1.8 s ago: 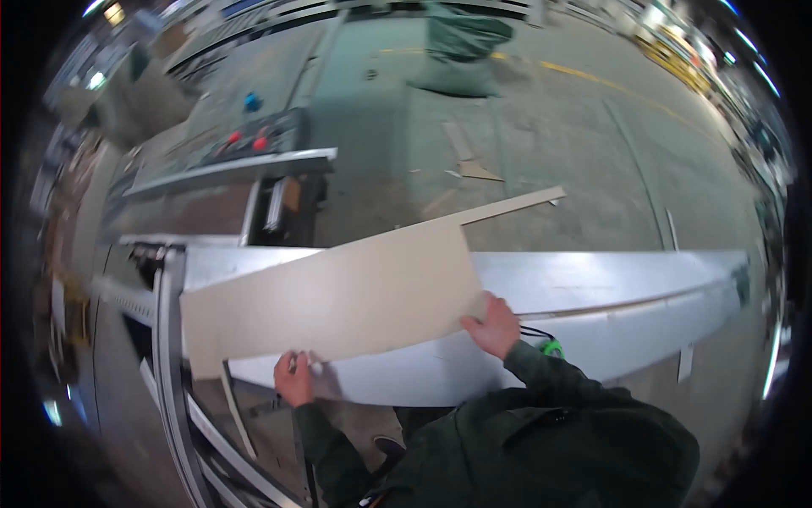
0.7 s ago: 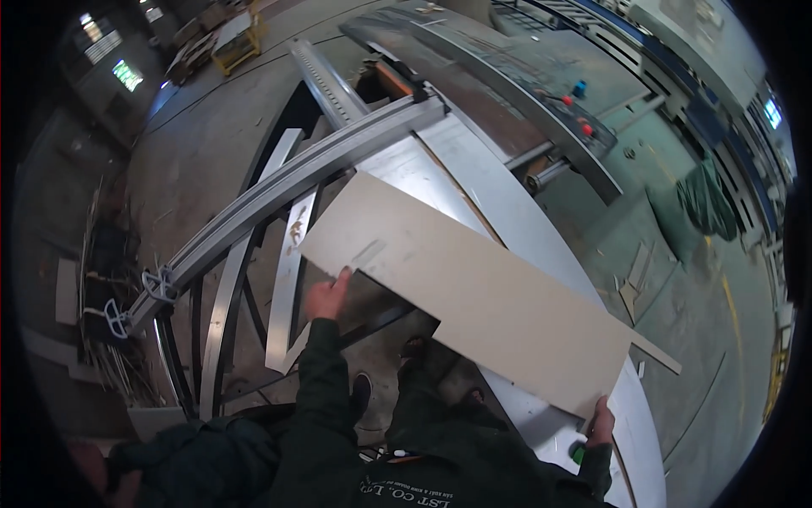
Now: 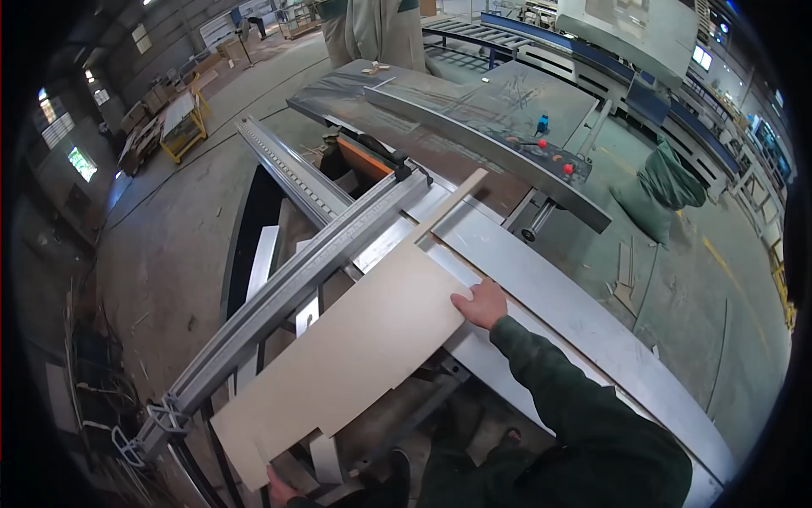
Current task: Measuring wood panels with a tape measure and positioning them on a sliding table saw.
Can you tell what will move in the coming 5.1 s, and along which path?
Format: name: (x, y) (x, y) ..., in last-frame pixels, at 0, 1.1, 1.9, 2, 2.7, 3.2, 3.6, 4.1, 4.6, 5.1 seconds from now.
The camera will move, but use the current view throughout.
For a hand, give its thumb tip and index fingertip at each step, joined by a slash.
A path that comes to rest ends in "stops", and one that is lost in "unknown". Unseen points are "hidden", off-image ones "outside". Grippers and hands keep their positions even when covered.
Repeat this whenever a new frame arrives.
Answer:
beige notched wood panel: (345, 356) (344, 288) (311, 252) (307, 251) (313, 260) (338, 263) (357, 249) (356, 244) (345, 233) (328, 224)
saw's sliding table with crosscut fence: (520, 324) (520, 324) (454, 263) (449, 258) (458, 265) (474, 280) (474, 280) (474, 280) (451, 263) (433, 247)
left hand: (268, 464)/(277, 470) (269, 418)/(272, 436) (352, 354)/(351, 369) (349, 349)/(348, 364) (307, 353)/(318, 358) (335, 327)/(320, 342) (352, 316)/(333, 330) (351, 309)/(335, 322) (352, 370)/(349, 387) (340, 354)/(338, 374)
right hand: (455, 299)/(474, 300) (423, 285)/(422, 271) (379, 242)/(379, 232) (376, 238)/(375, 229) (376, 267)/(381, 243) (389, 282)/(393, 258) (392, 272)/(397, 251) (392, 266)/(396, 246) (380, 257)/(384, 231) (368, 244)/(372, 220)

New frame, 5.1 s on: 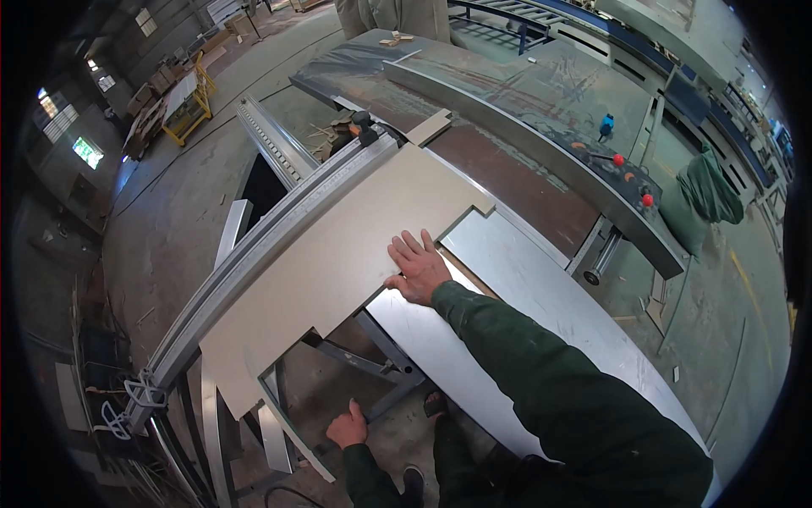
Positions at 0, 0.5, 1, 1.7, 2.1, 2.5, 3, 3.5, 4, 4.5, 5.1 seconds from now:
beige notched wood panel: (332, 254) (319, 245) (301, 228) (282, 209) (279, 199) (281, 197) (277, 199) (301, 230) (350, 287) (361, 318) (375, 325)
saw's sliding table with crosscut fence: (469, 279) (456, 261) (429, 235) (397, 210) (390, 204) (389, 204) (389, 203) (439, 243) (496, 297) (531, 322) (567, 363)
left hand: (352, 401)/(351, 418) (344, 388)/(340, 405) (327, 366)/(325, 384) (305, 339)/(305, 356) (298, 330)/(299, 348) (296, 326)/(296, 343) (296, 327)/(295, 344) (327, 371)/(327, 388) (379, 423)/(372, 434) (341, 471)/(342, 472) (267, 455)/(273, 451)
right hand: (387, 281)/(392, 247) (376, 268)/(382, 233) (357, 244)/(363, 212) (334, 218)/(341, 189) (328, 212)/(335, 185) (326, 211)/(333, 184) (328, 209)/(334, 184) (359, 247)/(366, 215) (416, 308)/(420, 273) (448, 335)/(455, 304) (456, 403)/(465, 372)

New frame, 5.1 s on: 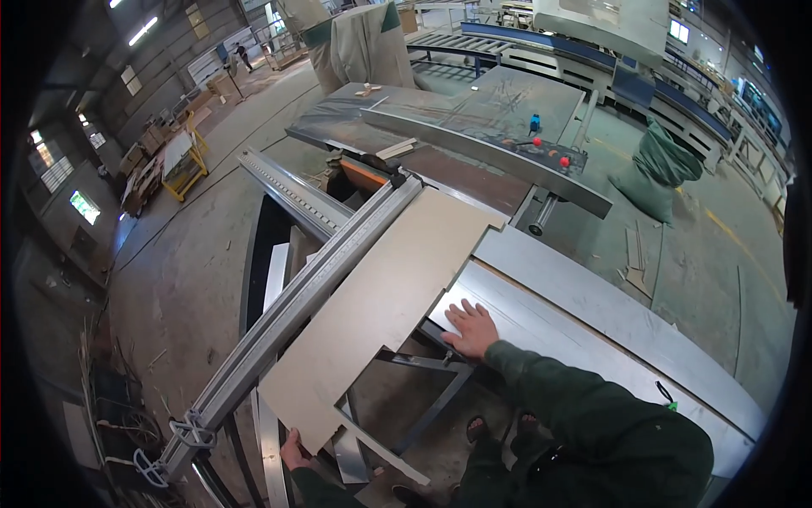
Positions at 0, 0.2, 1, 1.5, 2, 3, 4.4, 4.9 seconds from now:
beige notched wood panel: (378, 302) (375, 329) (436, 460) (752, 335) (682, 304) (534, 299) (532, 293) (531, 292)
left hand: (292, 428)/(298, 427) (300, 456)/(305, 448) outside unknown
right hand: (446, 336)/(449, 312) (448, 370)/(453, 355) outside/(532, 457) unknown

